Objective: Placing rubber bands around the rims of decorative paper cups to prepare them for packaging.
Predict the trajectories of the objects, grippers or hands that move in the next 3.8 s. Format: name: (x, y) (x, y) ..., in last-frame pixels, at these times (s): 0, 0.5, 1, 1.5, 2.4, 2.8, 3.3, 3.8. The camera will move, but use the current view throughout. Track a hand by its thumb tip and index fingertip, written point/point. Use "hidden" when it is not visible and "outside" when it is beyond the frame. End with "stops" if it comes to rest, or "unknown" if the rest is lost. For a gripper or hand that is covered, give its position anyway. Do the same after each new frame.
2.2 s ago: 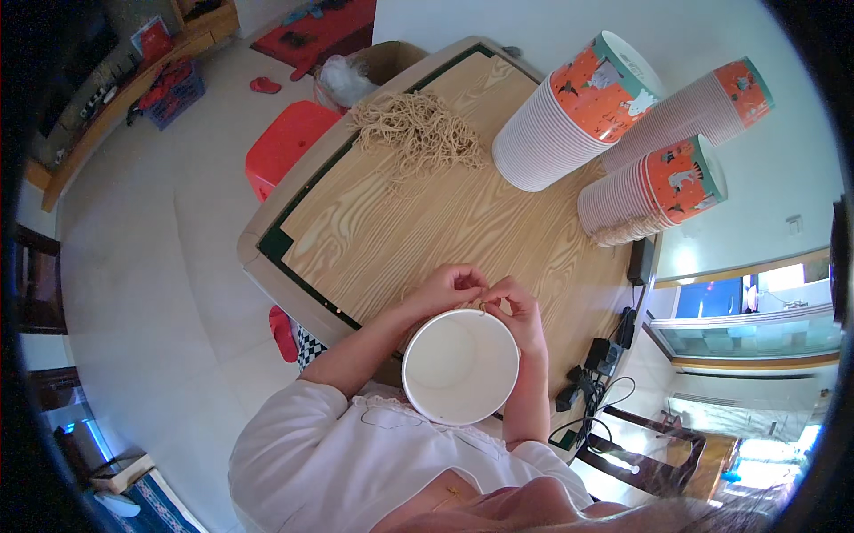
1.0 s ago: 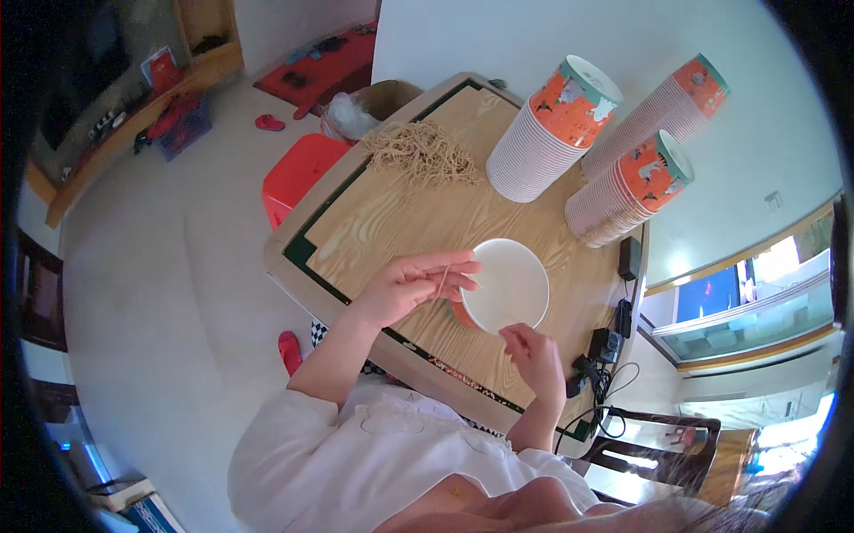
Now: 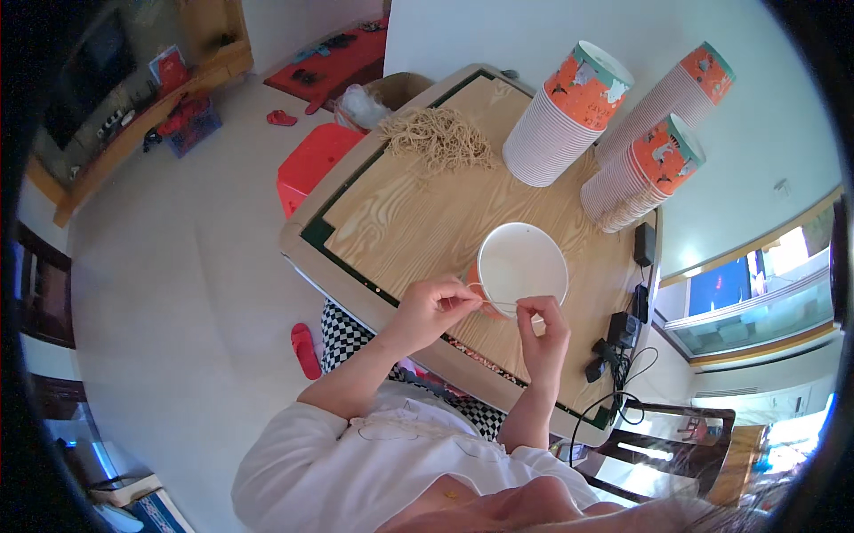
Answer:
orange printed paper cup: (520, 270) (520, 270) (520, 270) (525, 273) (490, 282) (506, 287) stops
tan twine string: (495, 301) (544, 281) (520, 321) (480, 275) (505, 268) (516, 265) (522, 260) (527, 255)
left hand: (474, 307)/(477, 299) (542, 288)/(544, 278) (514, 318)/(514, 313) (482, 247)/(491, 244) (489, 268)/(485, 265) (506, 269)/(501, 263) (522, 260)/(520, 255) (523, 260)/(520, 256)
right hand: (520, 311)/(521, 306) (550, 287)/(553, 276) (519, 338)/(524, 336) (512, 333)/(517, 329) (522, 301)/(537, 275) (523, 275)/(531, 257) (528, 271)/(532, 267) (536, 257)/(534, 256)

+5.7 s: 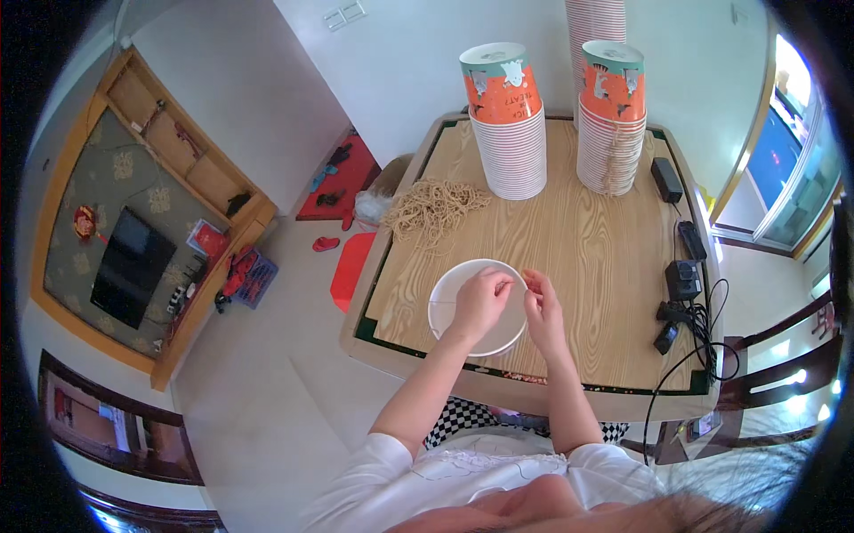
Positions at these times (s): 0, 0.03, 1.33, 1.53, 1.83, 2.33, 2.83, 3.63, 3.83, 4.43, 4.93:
orange printed paper cup: (476, 309) (476, 309) (477, 308) (476, 308) (492, 330) (476, 352) (459, 349) (435, 351) (434, 355) (449, 360) (445, 359)
tan twine string: (515, 282) (515, 283) (513, 279) (515, 271) (520, 274) (531, 298) (541, 297) (514, 298) (513, 306) stops
left hand: (510, 285)/(509, 281) (510, 285)/(509, 281) (507, 277)/(503, 272) (496, 270)/(494, 259) (496, 276)/(488, 274) (501, 302)/(507, 287) (522, 281)/(529, 260) (508, 309)/(509, 293) (508, 309)/(504, 303) (512, 298)/(512, 296) (503, 306)/(507, 301)
right hand: (528, 292)/(526, 274) (528, 292)/(526, 274) (524, 273)/(520, 276) (524, 267)/(522, 270) (526, 266)/(525, 265) (535, 291)/(530, 285) (542, 282)/(539, 282) (527, 285)/(524, 281) (526, 293)/(520, 289) (531, 287)/(531, 283) (521, 277)/(523, 275)

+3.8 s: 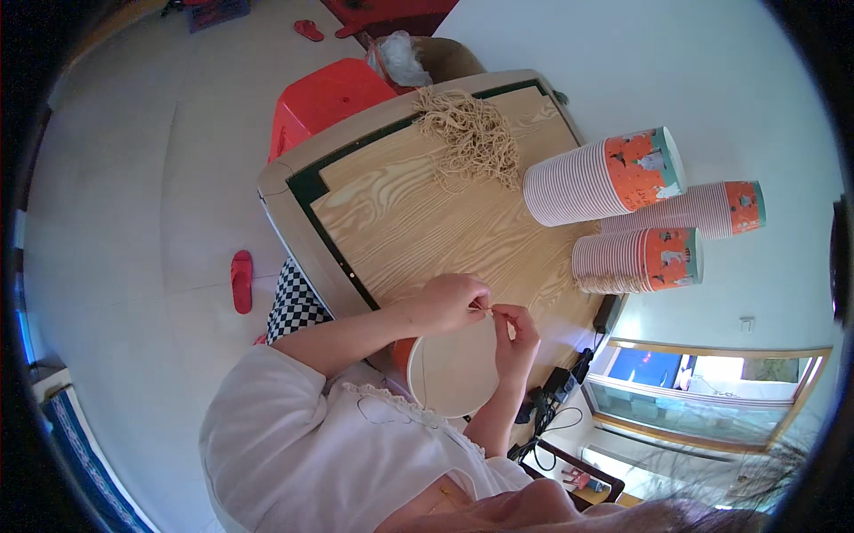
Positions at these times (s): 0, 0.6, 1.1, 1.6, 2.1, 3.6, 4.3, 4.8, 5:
tan twine string: (482, 316) (485, 318) (478, 316) (461, 339) (451, 347) stops
left hand: (481, 319)/(479, 308) (487, 309)/(487, 306) (470, 305)/(477, 305) (477, 307)/(485, 304) (488, 315)/(486, 315) (476, 308)/(484, 306) (485, 316)/(487, 311) (479, 310)/(485, 309) (481, 309)/(487, 305)
right hand: (499, 315)/(499, 308) (502, 310)/(504, 308) (504, 297)/(507, 297) (500, 300)/(501, 297) (498, 312)/(498, 309) stops

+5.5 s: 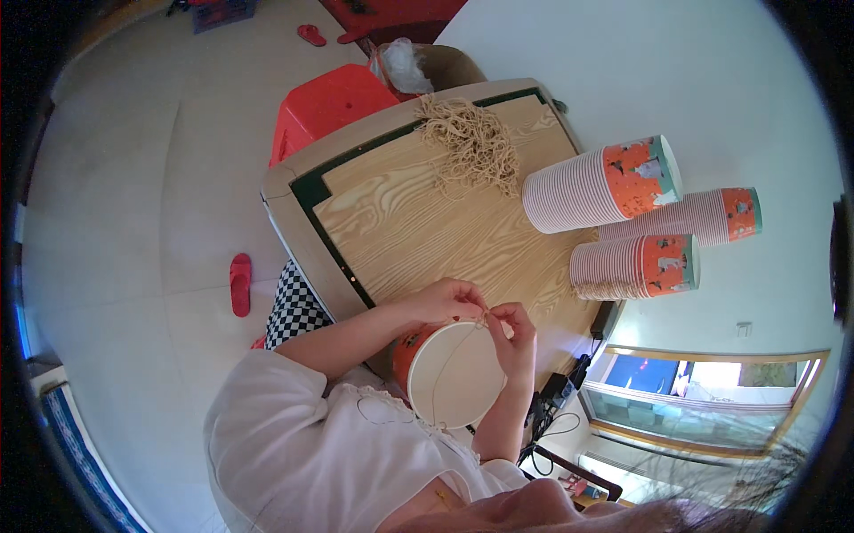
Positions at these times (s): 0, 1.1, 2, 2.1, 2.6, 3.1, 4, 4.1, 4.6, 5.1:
tan twine string: (450, 354) (452, 350) (479, 337) (481, 346) (477, 360) (467, 356) (457, 359) stops
right hand: (489, 318)/(492, 313) (483, 321)/(486, 316) (486, 323)/(492, 318) (495, 321)/(498, 316) (498, 321)/(500, 316) (494, 324)/(498, 319) (499, 318)/(501, 313) (502, 318)/(504, 313) (504, 317)/(510, 309) (495, 318)/(498, 309)

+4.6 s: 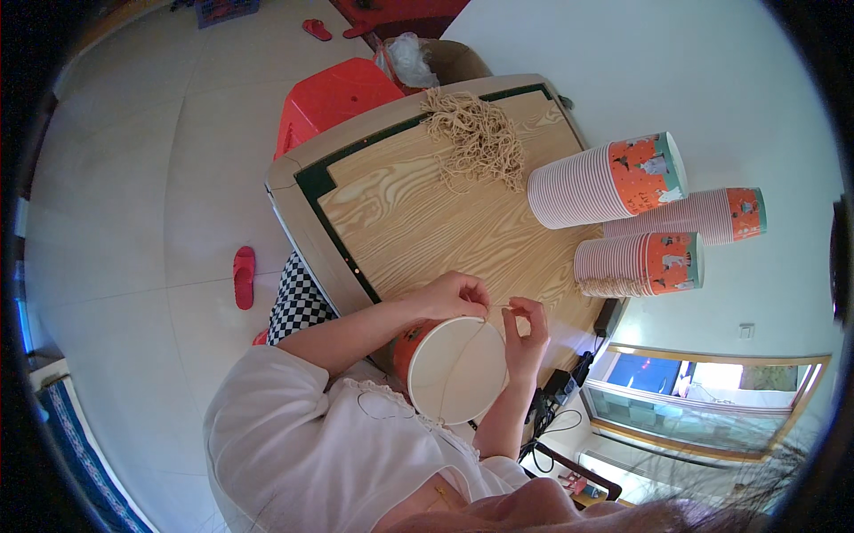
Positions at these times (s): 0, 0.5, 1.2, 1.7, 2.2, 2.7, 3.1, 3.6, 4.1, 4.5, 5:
tan twine string: (462, 352) (462, 352) (465, 349) (467, 352) (494, 361) (495, 362) (489, 355) (489, 354) (493, 357) (495, 354) (493, 351)
left hand: (486, 316)/(487, 311) (488, 317)/(487, 310) (487, 307)/(486, 304) (486, 310)/(485, 308) (482, 332)/(485, 314) (496, 329)/(490, 321) (491, 314)/(489, 324) (490, 319)/(487, 322) (477, 324)/(470, 325) (473, 338)/(466, 322) (489, 322)/(474, 322)
right hand: (508, 311)/(514, 303) (499, 312)/(502, 302) (488, 333)/(501, 316) (485, 331)/(491, 323) (512, 324)/(517, 322) (510, 320)/(513, 319) (502, 319)/(502, 320) (499, 321)/(498, 322) (508, 323)/(506, 320) (510, 324)/(507, 317) (513, 323)/(510, 313)

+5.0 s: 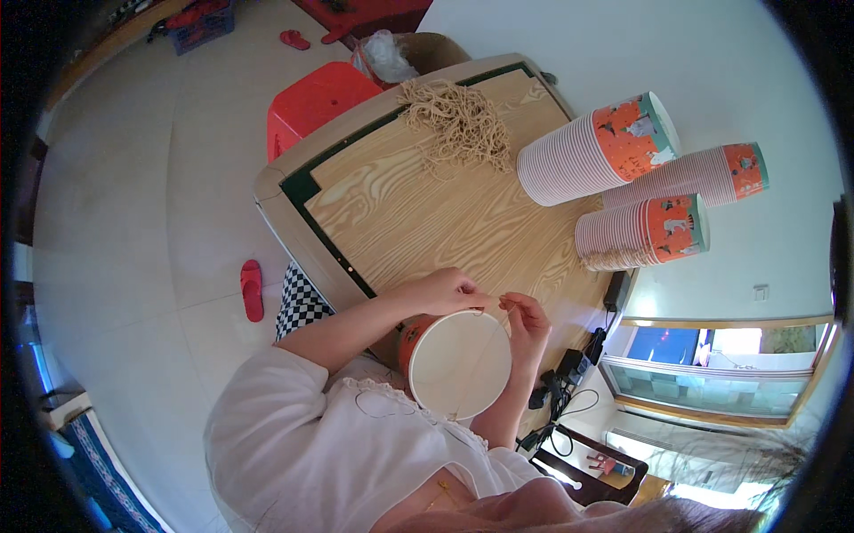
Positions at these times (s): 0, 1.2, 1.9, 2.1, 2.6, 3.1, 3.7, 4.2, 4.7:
orange printed paper cup: (456, 362) (447, 314) (464, 269) (465, 255) (497, 233) (535, 221) (683, 264) (733, 220) (715, 227)
tan twine string: (495, 336) (488, 326) (496, 289) (500, 287) (510, 299) hidden hidden hidden hidden
left hand: (487, 307)/(473, 308) (433, 276)/(427, 271) (453, 243)/(456, 220) (449, 237)/(453, 212) (465, 255)/(491, 229) (478, 266)/(517, 242) (470, 255)/(486, 228) (461, 267)/(469, 247) (461, 267)/(466, 247)
right hand: (513, 305)/(509, 296) (512, 319)/(505, 314) (510, 273)/(511, 274) (521, 272)/(514, 270) (529, 276)/(521, 265) (568, 290)/(554, 257) (684, 305)/(697, 298) (733, 259)/(747, 259) (707, 254)/(714, 252)

